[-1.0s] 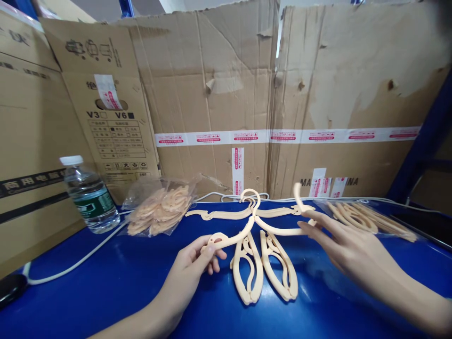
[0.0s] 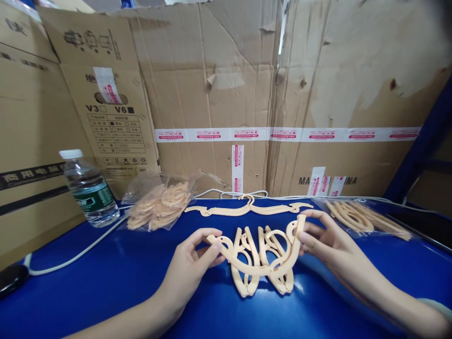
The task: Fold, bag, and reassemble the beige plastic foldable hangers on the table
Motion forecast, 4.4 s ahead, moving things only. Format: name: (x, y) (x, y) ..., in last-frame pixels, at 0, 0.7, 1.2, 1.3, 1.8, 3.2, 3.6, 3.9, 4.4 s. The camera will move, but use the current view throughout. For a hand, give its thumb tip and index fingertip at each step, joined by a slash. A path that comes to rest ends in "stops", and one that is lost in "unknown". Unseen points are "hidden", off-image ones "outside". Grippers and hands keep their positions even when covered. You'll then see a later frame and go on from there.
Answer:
beige foldable hanger: (244, 260) (244, 260) (244, 260) (244, 260) (244, 260) (233, 252) (230, 246) (229, 256) (229, 256)
beige foldable hanger: (275, 258) (275, 258) (275, 258) (275, 258) (275, 258) (261, 256) (257, 255) stops
beige foldable hanger: (263, 269) (257, 266) (259, 264) (258, 263) (259, 268) (289, 258) (284, 255) stops
left hand: (227, 242)/(222, 235) (242, 274)/(242, 250) (248, 302)/(259, 258) (250, 299)/(261, 265) (242, 316)/(259, 267) outside/(269, 284) (244, 312)/(256, 265) (233, 272)/(242, 265) (222, 255)/(227, 269)
right hand: (300, 229)/(299, 218) (288, 281)/(265, 250) (291, 287)/(267, 250) (294, 289)/(269, 252) (298, 299)/(269, 260) (295, 303)/(271, 245) (293, 248)/(281, 221) (294, 235)/(288, 208) (297, 228)/(288, 219)

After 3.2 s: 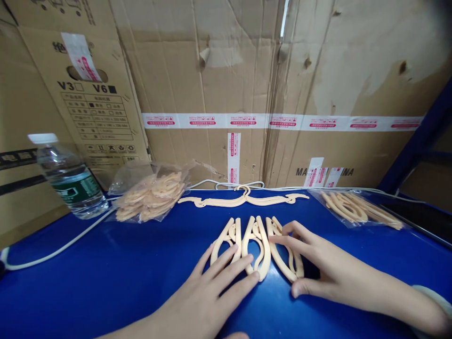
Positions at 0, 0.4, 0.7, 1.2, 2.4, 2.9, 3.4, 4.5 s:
beige foldable hanger: (245, 199) (245, 199) (245, 199) (247, 202) (259, 197) (247, 215) (248, 218) (249, 219)
left hand: outside/(264, 276) (237, 304)/(250, 257) (226, 264)/(236, 257) (214, 248)/(220, 261) (210, 228)/(201, 210) (213, 233)/(213, 217) (213, 232)/(213, 225) (215, 233)/(214, 227)
right hand: (289, 294)/(267, 236) (289, 239)/(277, 212) (290, 225)/(284, 199) (293, 219)/(283, 210) (306, 222)/(297, 218) (305, 230)/(289, 222) (321, 220)/(300, 215) (320, 220)/(299, 216)

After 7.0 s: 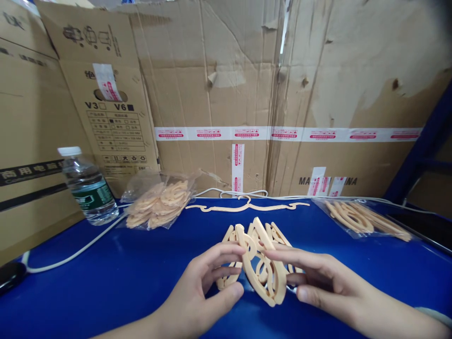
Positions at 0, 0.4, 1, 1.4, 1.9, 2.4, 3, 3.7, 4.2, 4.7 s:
beige foldable hanger: (263, 265) (266, 269) (292, 263) (309, 241) (305, 246) (308, 251) stops
beige foldable hanger: (248, 205) (248, 205) (248, 205) (248, 205) (248, 205) (248, 205) (256, 207) (275, 187) (254, 220) (258, 229)
left hand: (242, 283)/(246, 255) (236, 298)/(243, 253) (239, 309)/(245, 246) (228, 288)/(246, 251) (255, 338)/(263, 281) (242, 303)/(256, 266) (233, 272)/(241, 260) (212, 236)/(211, 221) (223, 246)/(222, 225) (223, 243)/(222, 233)
right hand: (297, 292)/(271, 255) (298, 292)/(271, 261) (307, 255)/(283, 241) (315, 254)/(296, 228) (314, 273)/(291, 237) (302, 221)/(296, 210) (297, 220)/(290, 217) (316, 217)/(312, 215) (305, 240)/(299, 241) (333, 228)/(308, 221)

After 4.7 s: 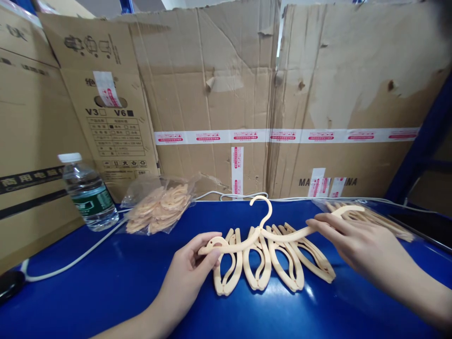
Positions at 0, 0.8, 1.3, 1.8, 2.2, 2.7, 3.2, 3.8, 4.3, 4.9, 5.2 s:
beige foldable hanger: (229, 264) (229, 264) (229, 264) (229, 264) (229, 264) (229, 264) (229, 264) (229, 250) (225, 229) (226, 214) (226, 214)
beige foldable hanger: (257, 262) (257, 262) (257, 262) (257, 262) (257, 262) (257, 262) (257, 262) (257, 253) (247, 231) (245, 212) (245, 212)
beige foldable hanger: (286, 261) (286, 261) (286, 261) (286, 261) (286, 261) (286, 261) (286, 261) (286, 257) (269, 231) (263, 212) (263, 212)
beige foldable hanger: (311, 254) (311, 254) (311, 254) (311, 254) (311, 254) (311, 254) (311, 254) (305, 251) (286, 225) (279, 210) (281, 212)
beige foldable hanger: (259, 233) (266, 264) (254, 279) (265, 273) (266, 275) (271, 290) (305, 260) (329, 238) (313, 226) (306, 212) (307, 212)
left hand: (224, 248)/(223, 237) (227, 251)/(220, 235) (231, 254)/(218, 259) (242, 303)/(248, 260) (245, 317)/(251, 260) outside/(264, 272) (253, 337)/(264, 275) (252, 326)/(266, 283) (251, 298)/(256, 241) (214, 218)/(226, 205) (183, 196)/(183, 172)
right hand: (334, 230)/(310, 224) (309, 237)/(298, 229) (297, 289)/(278, 269) (301, 292)/(275, 263) (306, 304)/(278, 268) (312, 318)/(280, 286) unknown

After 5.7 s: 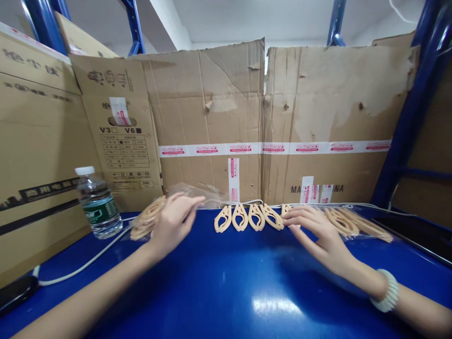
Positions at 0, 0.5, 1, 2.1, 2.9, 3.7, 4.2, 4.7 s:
beige foldable hanger: (287, 211) (287, 211) (287, 211) (287, 211) (285, 214) hidden hidden outside
clear plastic bag: (191, 200) (271, 281) (259, 275) (256, 269) (264, 278) (270, 289) (271, 286) (274, 286)
left hand: (196, 208)/(204, 204) (234, 319)/(263, 294) (245, 297)/(243, 264) (249, 278)/(253, 284) (253, 284)/(255, 293) (258, 303)/(267, 297) (267, 317)/(274, 302) (257, 307)/(273, 294)
right hand: (292, 227)/(284, 229) (281, 255)/(265, 233) (288, 320)/(257, 247) (277, 270)/(264, 260) (290, 228)/(279, 223) unknown

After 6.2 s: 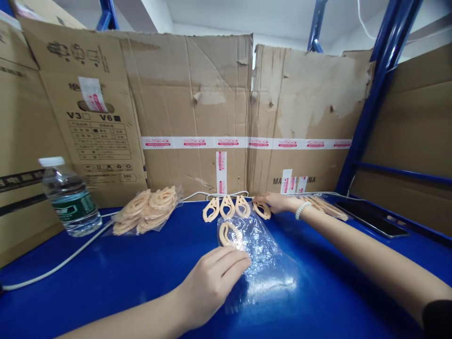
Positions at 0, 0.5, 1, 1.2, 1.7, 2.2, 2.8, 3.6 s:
beige foldable hanger: (261, 208) (281, 219) (278, 281) (268, 275) (270, 274) (237, 245) (232, 242) (232, 237)
clear plastic bag: (256, 261) (256, 259) (255, 255) (254, 252) (253, 250) (254, 247) (253, 247) (253, 257)
left hand: (242, 271)/(253, 264) (236, 267)/(252, 265) (236, 264)/(252, 262) (236, 263)/(251, 261) (233, 262)/(251, 259) stops
right hand: (261, 211)/(252, 205) (297, 216)/(288, 216) (363, 335)/(306, 300) (305, 318)/(280, 312) (287, 315)/(275, 317) (245, 282)/(244, 281) (246, 278)/(242, 276) unknown

